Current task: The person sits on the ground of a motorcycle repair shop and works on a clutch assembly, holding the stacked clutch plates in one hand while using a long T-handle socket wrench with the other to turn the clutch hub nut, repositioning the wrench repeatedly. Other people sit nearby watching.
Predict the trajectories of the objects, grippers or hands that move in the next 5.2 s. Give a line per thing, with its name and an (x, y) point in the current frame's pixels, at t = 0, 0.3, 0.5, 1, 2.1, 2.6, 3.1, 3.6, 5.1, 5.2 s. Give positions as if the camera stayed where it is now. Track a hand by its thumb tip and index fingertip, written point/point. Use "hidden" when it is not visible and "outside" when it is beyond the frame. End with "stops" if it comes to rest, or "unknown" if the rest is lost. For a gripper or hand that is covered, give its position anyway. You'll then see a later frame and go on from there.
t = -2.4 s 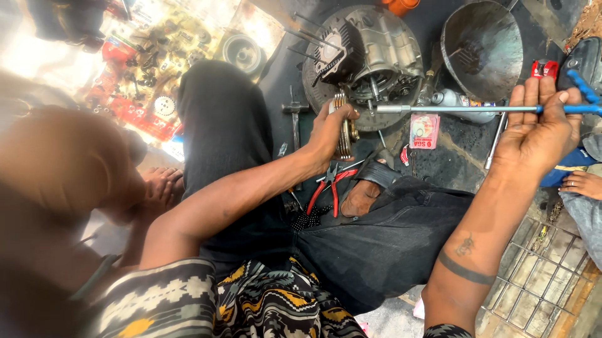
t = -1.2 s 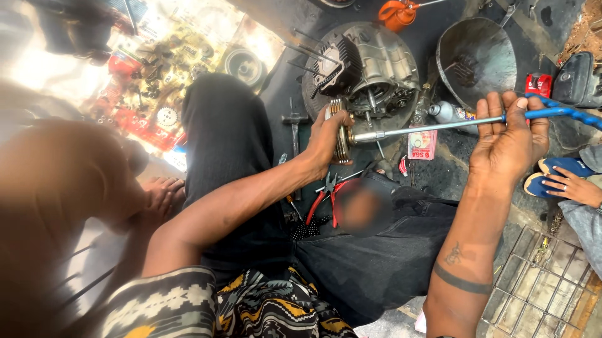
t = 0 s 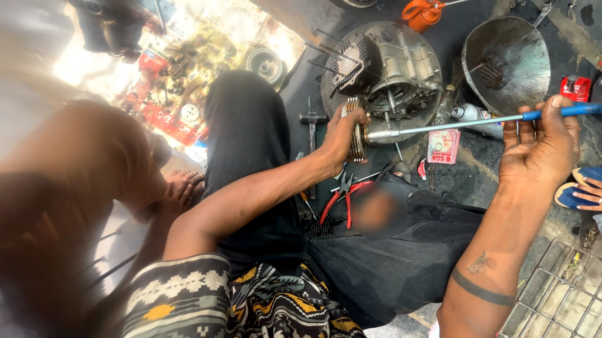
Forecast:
blue T-handle socket wrench: (484, 122) (482, 125) (486, 123) (489, 125) (507, 118) (502, 119) (496, 118) (487, 117) (493, 106) (494, 105)
left hand: (364, 120)/(364, 112) (364, 119)/(366, 110) (368, 114)/(357, 100) (375, 123)/(358, 100) (370, 129)/(365, 104) (371, 132)/(367, 106) (371, 134)/(364, 106) (371, 141)/(366, 108) (358, 110)/(367, 113) (358, 111)/(368, 114)
right hand: (557, 102)/(556, 104) (561, 104)/(562, 99) (562, 110)/(565, 100) (567, 112)/(565, 111) (585, 114)/(584, 112) (577, 112)/(579, 109) (568, 110)/(569, 102) (580, 101)/(563, 100) (571, 103)/(556, 94) (564, 101)/(560, 92)

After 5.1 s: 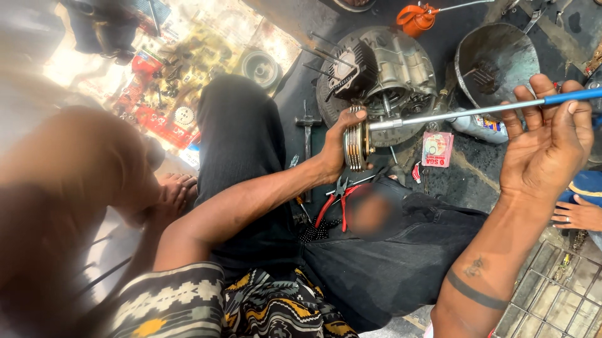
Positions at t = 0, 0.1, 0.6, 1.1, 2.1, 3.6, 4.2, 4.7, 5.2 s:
round metal clutch plate assembly: (357, 139) (357, 140) (355, 133) (365, 152) (365, 139) (362, 133) stops
blue T-handle socket wrench: (494, 109) (494, 108) (498, 114) (491, 125) (502, 118) (505, 131) (500, 127) (498, 123) (494, 126)
left hand: (359, 114)/(368, 117) (359, 114)/(369, 117) (350, 106)/(365, 100) (370, 129)/(377, 140) (369, 120)/(374, 108) (364, 107)/(365, 98) (364, 107)/(365, 100) stops
right hand: (572, 106)/(557, 97) (565, 104)/(560, 96) (561, 125)/(558, 114) (549, 119)/(540, 115) (585, 118)/(579, 106) (590, 125)/(581, 121) (585, 120)/(576, 109) (585, 120)/(573, 110) (568, 117)/(564, 113)

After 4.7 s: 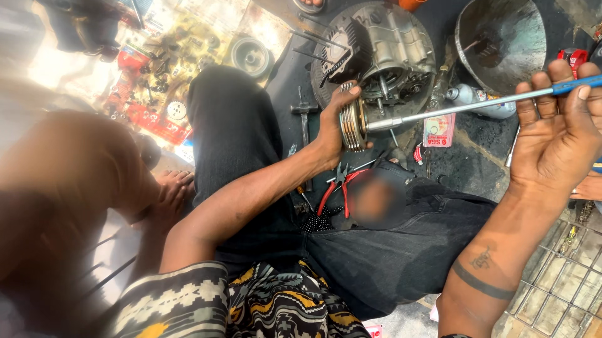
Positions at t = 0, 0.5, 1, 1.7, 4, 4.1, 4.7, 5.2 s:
round metal clutch plate assembly: (353, 118) (352, 120) (351, 121) (350, 121) (354, 119) (354, 121) (363, 125) (375, 160)
blue T-handle socket wrench: (497, 100) (492, 104) (490, 103) (490, 101) (551, 149) (531, 151) (503, 122) (516, 148)
left hand: (352, 92)/(357, 85) (352, 93)/(357, 87) (351, 91)/(357, 89) (350, 91)/(357, 92) (364, 108)/(352, 89) (365, 110)/(353, 87) (371, 113)/(370, 89) (381, 146)/(383, 136)
right hand: (587, 94)/(575, 83) (570, 91)/(566, 87) (557, 91)/(563, 80) (554, 88)/(560, 78) outside outside (595, 113)/(577, 103) (587, 146)/(580, 132)

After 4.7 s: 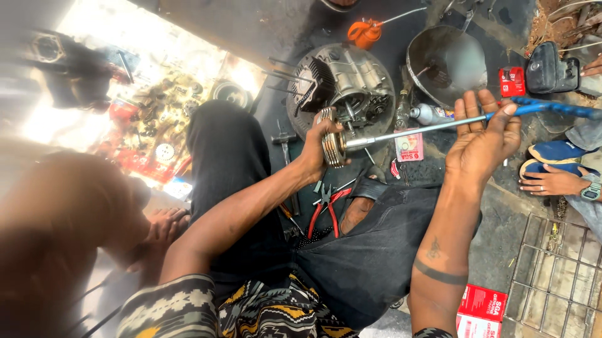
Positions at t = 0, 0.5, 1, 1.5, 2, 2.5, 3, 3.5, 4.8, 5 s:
round metal clutch plate assembly: (332, 140) (347, 169) (347, 188) (357, 176) (326, 173) (309, 171) (308, 173) (311, 175) (328, 186) (324, 183)
blue T-handle socket wrench: (450, 125) (463, 144) (484, 206) (460, 199) (401, 177) (392, 156) (390, 161) (391, 162) (419, 188) (413, 194)
left hand: (336, 128)/(335, 110) (348, 154)/(351, 148) (347, 179)/(356, 167) (331, 153)/(366, 142) (299, 149)/(330, 138) (286, 154)/(310, 143) (287, 154)/(308, 145) (292, 156)/(313, 150) (329, 176)/(339, 165) (326, 177)/(334, 161)
right hand: (516, 107)/(504, 102) (516, 134)/(510, 124) (534, 197)/(529, 178) (490, 196)/(505, 169) (413, 172)/(425, 148) (424, 149)/(428, 130) (426, 149)/(424, 137) (424, 152)/(427, 136) (505, 165)/(511, 163) (485, 184)/(518, 174)

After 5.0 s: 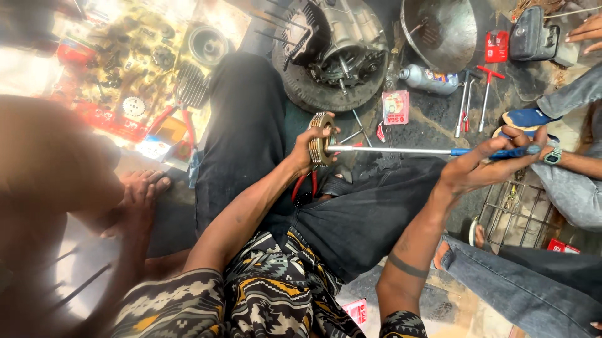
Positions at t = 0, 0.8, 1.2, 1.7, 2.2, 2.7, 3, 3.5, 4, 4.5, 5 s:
round metal clutch plate assembly: (323, 140) (333, 141) (339, 143) (334, 143) (325, 137) (323, 134) (323, 133) (319, 134) (316, 130) (329, 143) (333, 145)
blue T-handle socket wrench: (423, 151) (438, 163) (441, 167) (440, 171) (427, 171) (428, 151) (432, 152) (423, 148) (415, 155) (428, 172) (438, 163)
left hand: (326, 133)/(333, 116) (330, 130)/(350, 120) (337, 133)/(354, 120) (335, 135)/(349, 117) (323, 129)/(343, 112) (315, 120)/(338, 110) (320, 120)/(339, 109) (323, 125)/(329, 106) (322, 131)/(328, 98) (328, 132)/(346, 119) (330, 131)/(350, 124)
right hand: (506, 140)/(540, 130) (575, 182)/(540, 161) (576, 174)/(594, 159) (545, 159)/(557, 152) (529, 165)/(525, 153) (546, 172)/(544, 157) (557, 181)/(534, 144) (552, 143)/(512, 141) (501, 136)/(492, 147) (549, 185)/(555, 179) (575, 188)/(558, 165)

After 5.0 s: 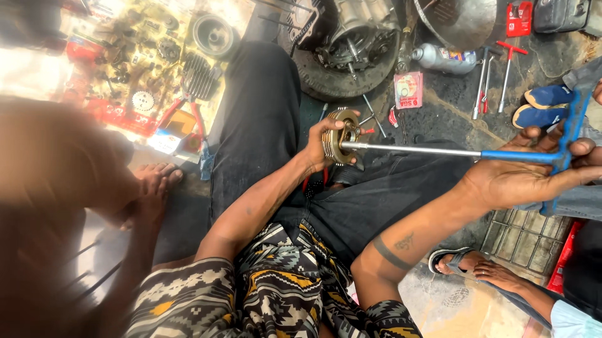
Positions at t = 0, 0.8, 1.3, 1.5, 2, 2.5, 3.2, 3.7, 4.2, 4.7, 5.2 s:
round metal clutch plate assembly: (341, 138) (332, 136) (338, 139) (332, 131) (336, 135) (335, 131) (340, 130) (339, 129) (332, 127) stops
blue T-handle socket wrench: (451, 152) (436, 159) (443, 155) (438, 144) (442, 140) (433, 136) (449, 115) (441, 96) (425, 71) (421, 62) (433, 76)
left hand: (338, 124)/(358, 115) (336, 128)/(347, 110) (337, 125)/(353, 113) (332, 121)/(346, 108) (336, 119)/(351, 113) (341, 128)/(341, 103) (340, 116)/(349, 105) (338, 111)/(351, 106) (327, 107)/(343, 104) (320, 109)/(339, 105) (324, 111)/(343, 108)
right hand: (601, 174)/(583, 150) (536, 131)/(524, 141) (581, 134)/(561, 145) (569, 127)/(547, 133) (566, 143)/(578, 124) (560, 124)/(531, 118) (582, 95)/(569, 74) (559, 65)/(538, 35) (471, 33)/(473, 39) (466, 29)/(467, 28) (472, 45)/(471, 42)

